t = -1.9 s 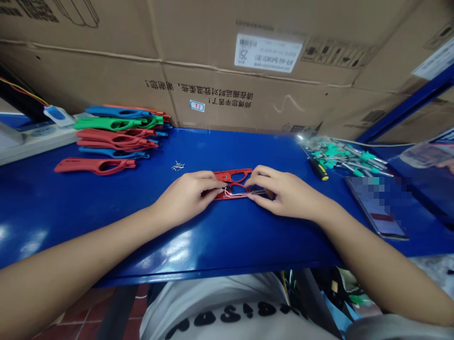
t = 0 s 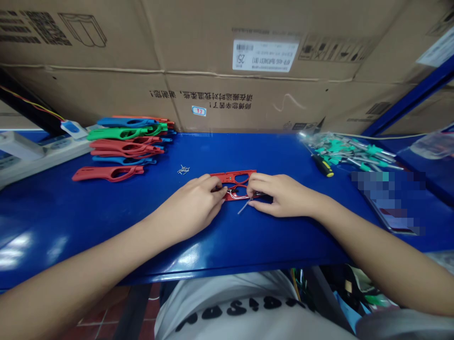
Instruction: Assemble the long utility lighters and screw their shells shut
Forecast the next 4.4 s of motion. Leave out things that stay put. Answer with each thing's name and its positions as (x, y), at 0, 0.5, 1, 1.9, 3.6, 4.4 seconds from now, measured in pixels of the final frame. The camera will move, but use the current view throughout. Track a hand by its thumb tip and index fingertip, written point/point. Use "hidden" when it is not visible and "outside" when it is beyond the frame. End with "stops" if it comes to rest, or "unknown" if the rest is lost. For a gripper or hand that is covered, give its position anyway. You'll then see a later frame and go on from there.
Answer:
left hand: (225, 199)/(227, 196) (234, 206)/(241, 193) (234, 206)/(247, 194) (234, 206)/(241, 201) (228, 208)/(247, 202) (226, 207)/(245, 200)
right hand: (252, 204)/(252, 199) (251, 195)/(253, 197) (251, 194)/(250, 198) (252, 200)/(257, 199) (260, 202)/(259, 202) (252, 194)/(253, 196)

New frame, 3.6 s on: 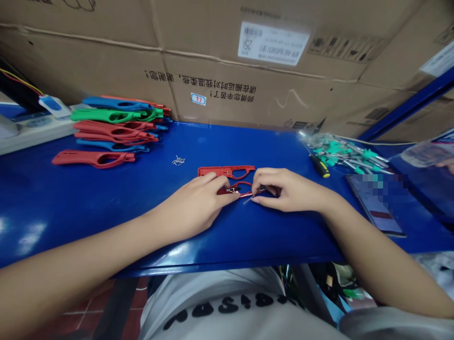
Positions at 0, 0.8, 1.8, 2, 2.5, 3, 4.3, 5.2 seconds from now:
green plastic trigger: hidden hidden hidden hidden hidden (302, 142) (273, 168) (242, 188)
left hand: (224, 203)/(244, 198) (222, 202)/(242, 195) (225, 196)/(238, 192) (224, 195)/(234, 189) (224, 195)/(231, 187) (226, 201)/(238, 188) (227, 196)/(240, 182) (229, 197)/(235, 189)
right hand: (257, 199)/(256, 198) (250, 190)/(250, 192) (288, 151)/(281, 144) (329, 141)/(326, 136) (333, 149)/(341, 145) (307, 140)/(309, 144) (275, 172)/(278, 171) (251, 189)/(248, 192)

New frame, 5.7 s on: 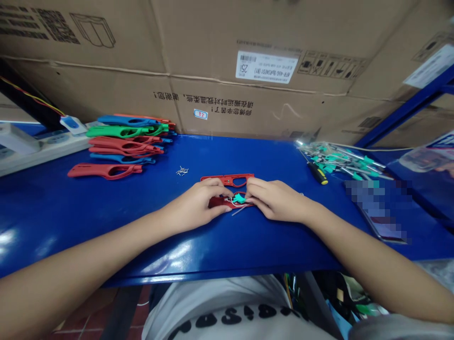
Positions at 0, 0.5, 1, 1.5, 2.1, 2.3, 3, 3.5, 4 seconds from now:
left hand: (230, 206)/(235, 199) (229, 208)/(234, 199) (229, 208)/(234, 200) (231, 208)/(236, 198) (230, 208)/(237, 198) (230, 209)/(240, 196) (227, 208)/(227, 204) (224, 208)/(220, 210) (225, 205)/(224, 202)
right hand: (248, 200)/(248, 203) (250, 202)/(249, 207) (252, 202)/(248, 205) (251, 202)/(249, 205) (247, 204)/(249, 205) (246, 203)/(249, 204) (252, 209)/(239, 196) (242, 231)/(232, 201) (248, 209)/(234, 173)

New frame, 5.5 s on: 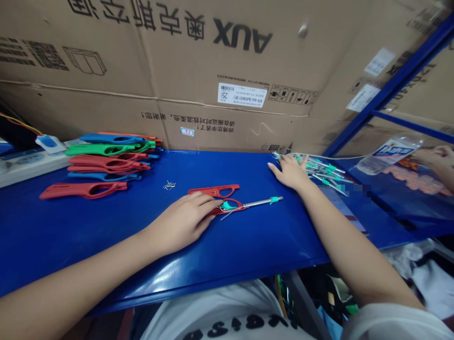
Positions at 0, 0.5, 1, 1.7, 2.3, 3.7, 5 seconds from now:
metal nozzle tube with green tip and wires: (261, 202) (262, 202) (263, 202) (267, 201) hidden (272, 198) hidden
small clear gas tank with valve: hidden (278, 157) (265, 156) (201, 181) (208, 189) (205, 188) (209, 202)
left hand: (213, 215)/(225, 208) (214, 215)/(226, 208) (221, 214)/(227, 198) (214, 183)/(219, 185) (216, 194)/(215, 192) (208, 182)/(212, 197) (221, 202)/(220, 202)
right hand: (270, 163)/(274, 161) (270, 165)/(278, 162) (260, 166)/(261, 161) (221, 205)/(205, 194) (231, 191)/(228, 189) (232, 218)/(228, 218) (227, 200)/(228, 203)

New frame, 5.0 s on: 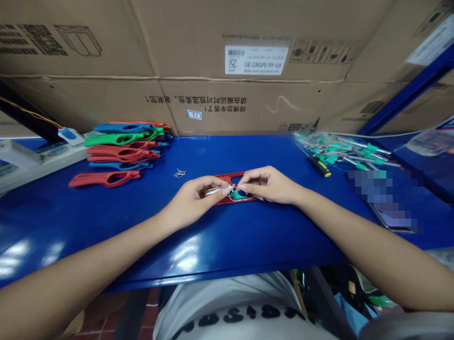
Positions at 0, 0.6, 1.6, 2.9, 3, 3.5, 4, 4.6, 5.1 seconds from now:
small clear gas tank with valve: (219, 191) (219, 191) (221, 194) (225, 194) (225, 194) (221, 192) (221, 194) (213, 200) (214, 201)
left hand: (231, 190)/(230, 190) (231, 191)/(230, 189) (233, 196)/(237, 193) (234, 197)/(237, 190) (234, 197)/(238, 191) (232, 196)/(233, 190) (230, 196)/(233, 190) (219, 203)/(220, 201) (216, 203)/(220, 201)
right hand: (238, 189)/(239, 192) (238, 190)/(238, 193) (238, 193)/(237, 195) (236, 189)/(237, 194) (236, 189)/(237, 194) (235, 187)/(238, 192) (233, 187)/(238, 194) (236, 181)/(235, 189) (235, 189)/(228, 189)

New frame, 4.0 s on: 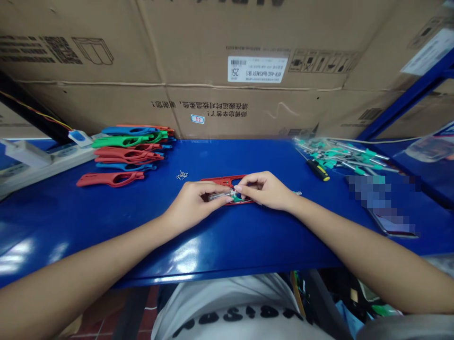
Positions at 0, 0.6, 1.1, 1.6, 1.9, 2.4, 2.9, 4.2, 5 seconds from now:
red lighter shell half: (232, 202) (232, 202) (220, 202) (218, 203) (219, 203) (220, 202) (217, 203) (213, 204) (214, 202)
green plastic trigger: (238, 199) (238, 199) (232, 198) (233, 201) (233, 200) (230, 199) stops
small clear gas tank with valve: (222, 195) (214, 201) (215, 203) stops
left hand: (231, 198)/(233, 192) (220, 205)/(221, 203) (217, 204)/(220, 203) (218, 204)/(221, 203) (218, 204)/(218, 203) (217, 204)/(219, 203) (217, 205)/(220, 202) (218, 205)/(220, 203) (217, 205)/(221, 199)
right hand: (234, 189)/(239, 196) (237, 184)/(236, 191) (236, 191)/(229, 191) (236, 206)/(224, 201) (237, 206)/(224, 198) (236, 200)/(226, 196) (235, 202)/(227, 200) (236, 205)/(224, 207) (239, 200)/(232, 199)

